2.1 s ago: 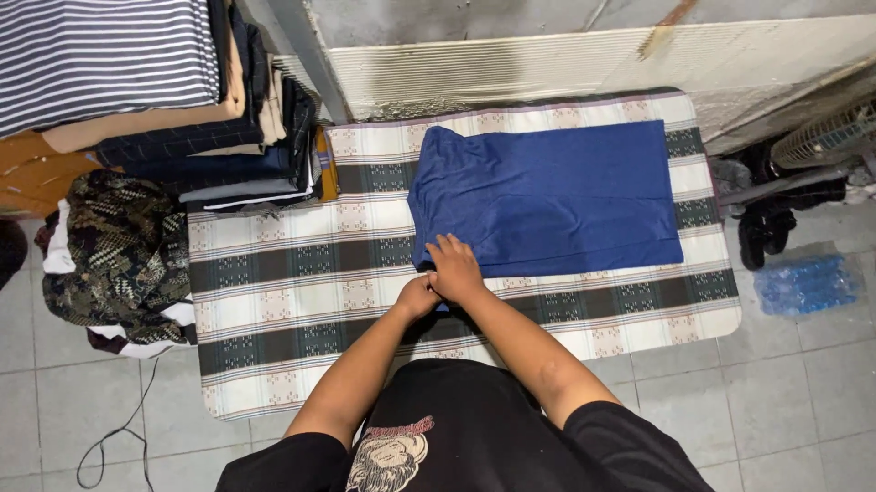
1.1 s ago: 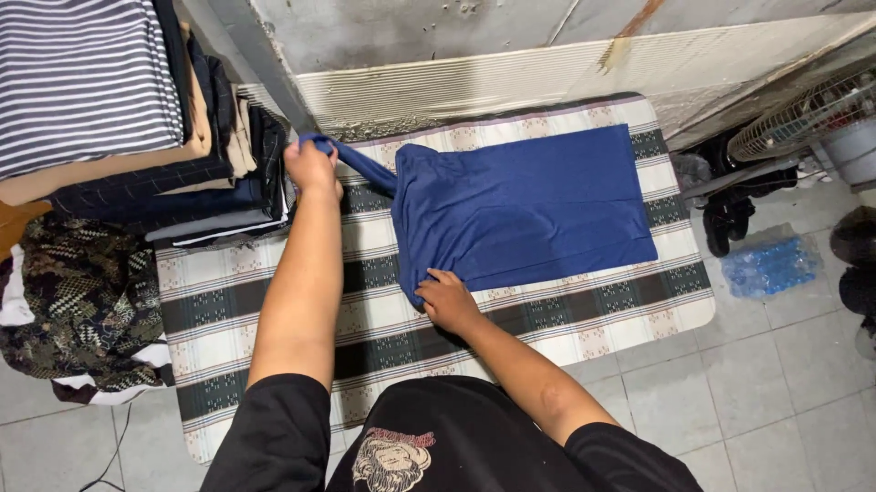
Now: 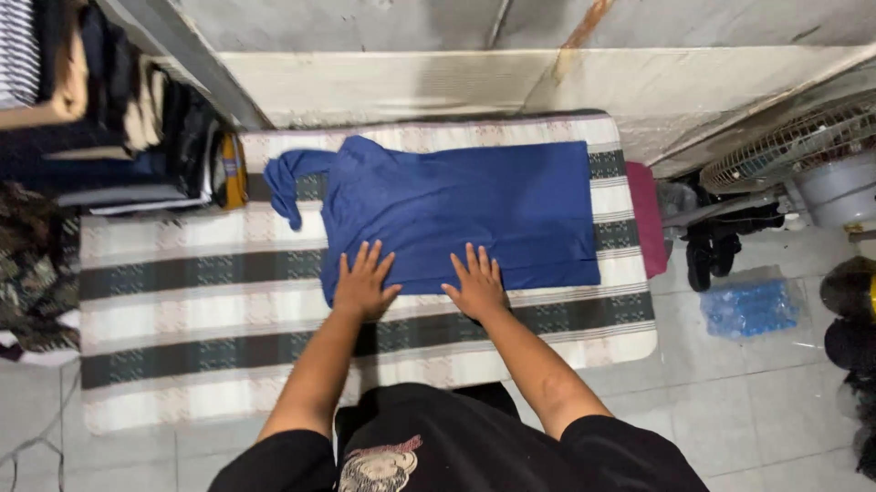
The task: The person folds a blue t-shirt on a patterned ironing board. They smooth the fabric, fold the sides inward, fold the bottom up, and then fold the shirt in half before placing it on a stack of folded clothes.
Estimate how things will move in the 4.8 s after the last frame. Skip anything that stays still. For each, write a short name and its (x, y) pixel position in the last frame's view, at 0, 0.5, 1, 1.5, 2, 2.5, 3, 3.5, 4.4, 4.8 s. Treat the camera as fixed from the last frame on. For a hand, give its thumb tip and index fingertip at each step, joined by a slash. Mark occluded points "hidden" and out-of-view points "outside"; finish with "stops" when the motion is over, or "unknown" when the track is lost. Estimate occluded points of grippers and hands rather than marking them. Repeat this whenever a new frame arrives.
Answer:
blue long-sleeved t-shirt: (458, 219) (458, 219) (458, 219) (457, 222) (455, 228) (461, 243) (458, 251) stops
left hand: (401, 286)/(392, 256) (421, 299)/(412, 275) (434, 247)/(425, 231) (441, 162)/(441, 161) (438, 165)/(436, 162) (440, 231)/(439, 228) (440, 255)/(440, 251) (466, 215)/(457, 209) (510, 231)/(508, 213) (504, 224)/(475, 201)
right hand: (444, 285)/(454, 258) (532, 294)/(531, 280) (553, 254)/(555, 239) (569, 170)/(563, 163) (568, 165)/(572, 162) (599, 229)/(594, 227) (593, 261)/(589, 258) (577, 210)/(586, 213) (565, 220)/(570, 207) (555, 237)/(572, 211)

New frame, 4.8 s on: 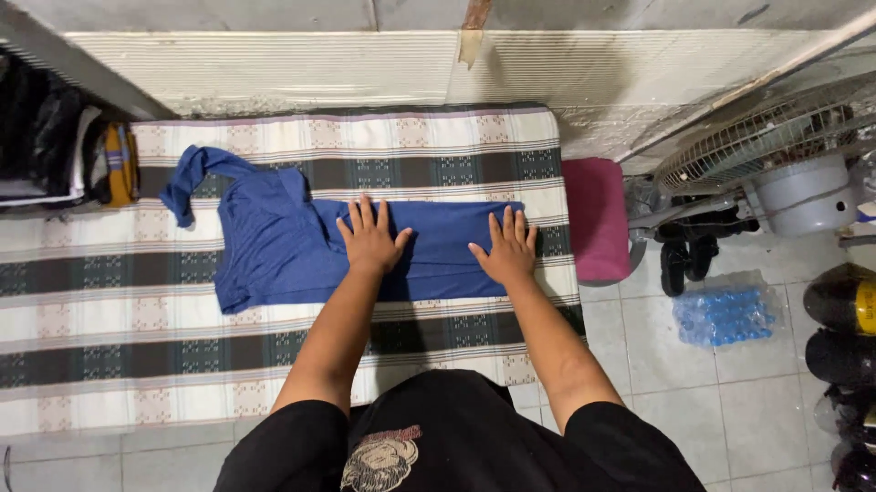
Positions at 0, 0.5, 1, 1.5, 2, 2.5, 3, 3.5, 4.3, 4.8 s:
blue long-sleeved t-shirt: (363, 253) (363, 253) (363, 253) (363, 253) (380, 245) (368, 244) (374, 253) (376, 249) (363, 255) (366, 257)
left hand: (411, 230)/(383, 203) (362, 328)/(350, 295) (326, 363)/(317, 339) (276, 332)/(268, 310) (249, 244)/(254, 234) (209, 203)/(248, 219) (236, 214)/(247, 215) (237, 230)/(226, 220) (264, 305)/(267, 305) (268, 307)/(270, 291)
right hand: (470, 245)/(493, 215) (424, 327)/(430, 299) (401, 359)/(399, 337) (340, 319)/(341, 298) (289, 197)/(302, 190) (261, 213)/(256, 212) (267, 270)/(262, 261) (243, 189)/(281, 178) (272, 274)/(302, 253) (282, 338)/(286, 331)

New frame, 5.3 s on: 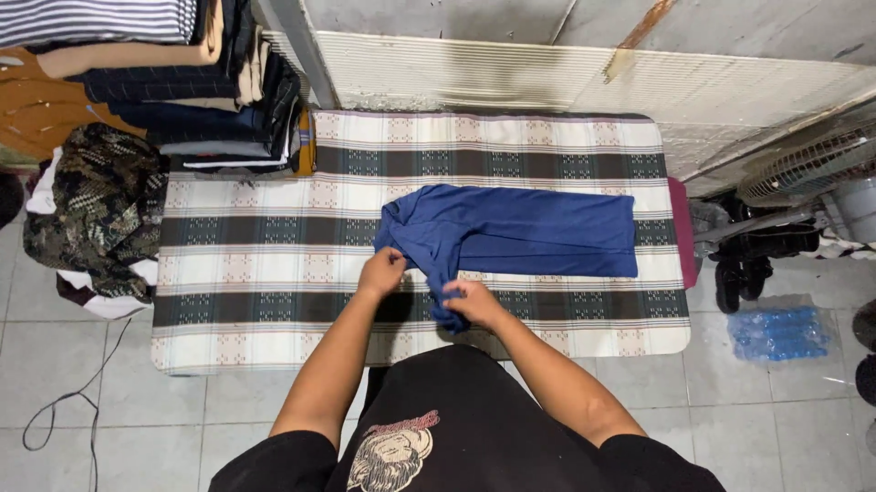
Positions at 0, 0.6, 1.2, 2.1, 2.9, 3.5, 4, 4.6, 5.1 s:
blue long-sleeved t-shirt: (506, 232) (503, 220) (508, 212) (501, 220) (501, 220) (504, 231) (500, 236) (501, 238) (505, 226)
left hand: (405, 260)/(402, 257) (384, 185)/(380, 188) (403, 180)/(398, 162) (541, 215)/(522, 186) (476, 286)/(451, 259) (418, 325)/(419, 313) (414, 306)/(428, 290) (442, 293)/(443, 275) (430, 262)/(434, 255)
right hand: (445, 303)/(441, 287) (460, 235)/(460, 234) (472, 227)/(471, 214) (577, 213)/(594, 192) (548, 246)/(553, 230) (446, 335)/(438, 319) (437, 310)/(433, 293) (531, 243)/(542, 231) (619, 224)/(619, 213)

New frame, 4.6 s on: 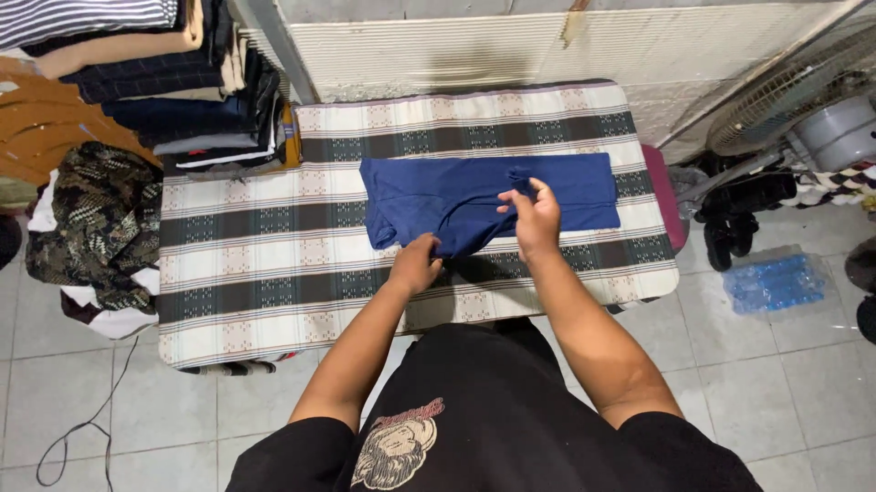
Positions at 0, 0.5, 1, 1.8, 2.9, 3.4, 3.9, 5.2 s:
left hand: (440, 260)/(439, 244) (426, 236)/(429, 231) (430, 200)/(429, 196) (439, 199)/(436, 192) (463, 181)/(459, 173) (453, 215)/(454, 205) (417, 224)/(396, 202) (370, 235)/(371, 226)
right hand: (516, 193)/(525, 181) (596, 170)/(595, 160) (619, 169)/(621, 162) (573, 209)/(581, 204) (591, 173)/(598, 164) (605, 174)/(601, 165) (518, 201)/(518, 187) (400, 222)/(402, 222)

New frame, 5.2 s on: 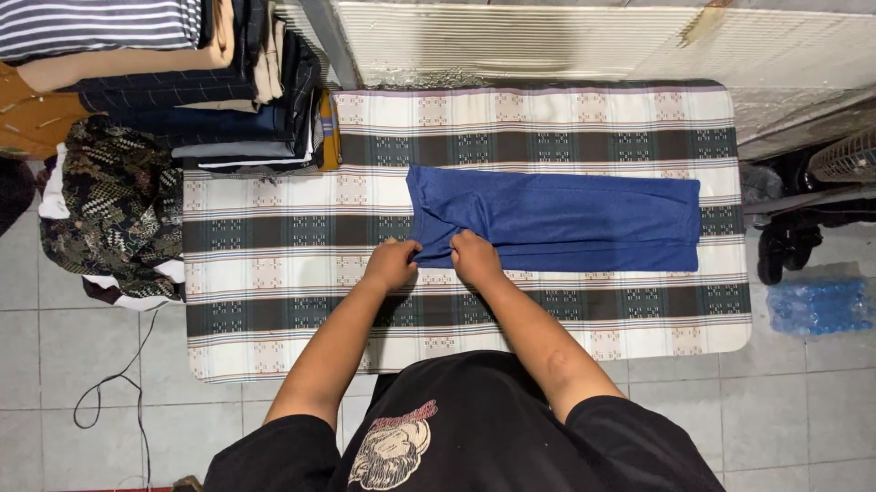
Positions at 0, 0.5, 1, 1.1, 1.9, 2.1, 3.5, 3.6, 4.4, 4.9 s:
left hand: (419, 263)/(419, 250) (426, 257)/(408, 239) (411, 250)/(416, 245) (409, 256)/(419, 251) (424, 258)/(412, 245) (432, 254)/(428, 242) (507, 244)/(493, 212) (515, 236)/(494, 204) (611, 227)/(593, 196) (646, 240)/(631, 216)
right hand: (453, 250)/(454, 249) (462, 286)/(444, 259) (437, 265)/(432, 262) (431, 258)/(430, 252) (449, 260)/(446, 250) (448, 260)/(458, 234) (567, 237)/(575, 225) (605, 230)/(620, 220) (693, 203)/(700, 205) (682, 211)/(685, 215)

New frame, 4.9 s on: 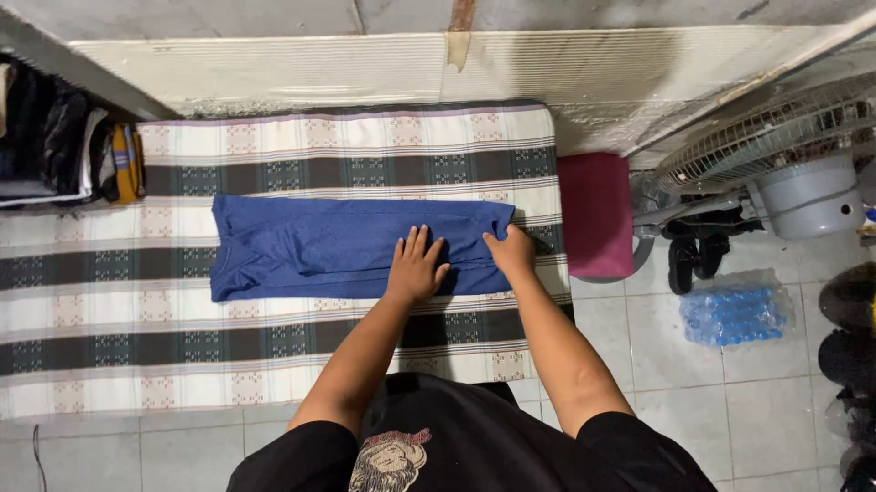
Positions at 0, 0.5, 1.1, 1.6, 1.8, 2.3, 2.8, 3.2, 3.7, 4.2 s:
blue long-sleeved t-shirt: (363, 247) (316, 251) (295, 246) (283, 241) (275, 241) (275, 241) (275, 241) (274, 248) (269, 248) (243, 242)
left hand: (449, 265)/(442, 240) (299, 238)/(301, 237) (236, 233)/(245, 236) (232, 248)/(226, 232) (271, 254)/(270, 227) (268, 281)/(255, 222) (321, 240)/(318, 213) (275, 247)/(252, 220) (319, 242)/(314, 217) (202, 225)/(249, 224)
right hand: (485, 234)/(495, 237) (389, 221)/(393, 210) (222, 243)/(230, 233) (293, 253)/(316, 233) (289, 242)/(306, 220) (312, 248)/(344, 217) (329, 232)/(346, 203) (339, 249)/(366, 226) (335, 246)/(343, 241) (217, 235)/(231, 220)

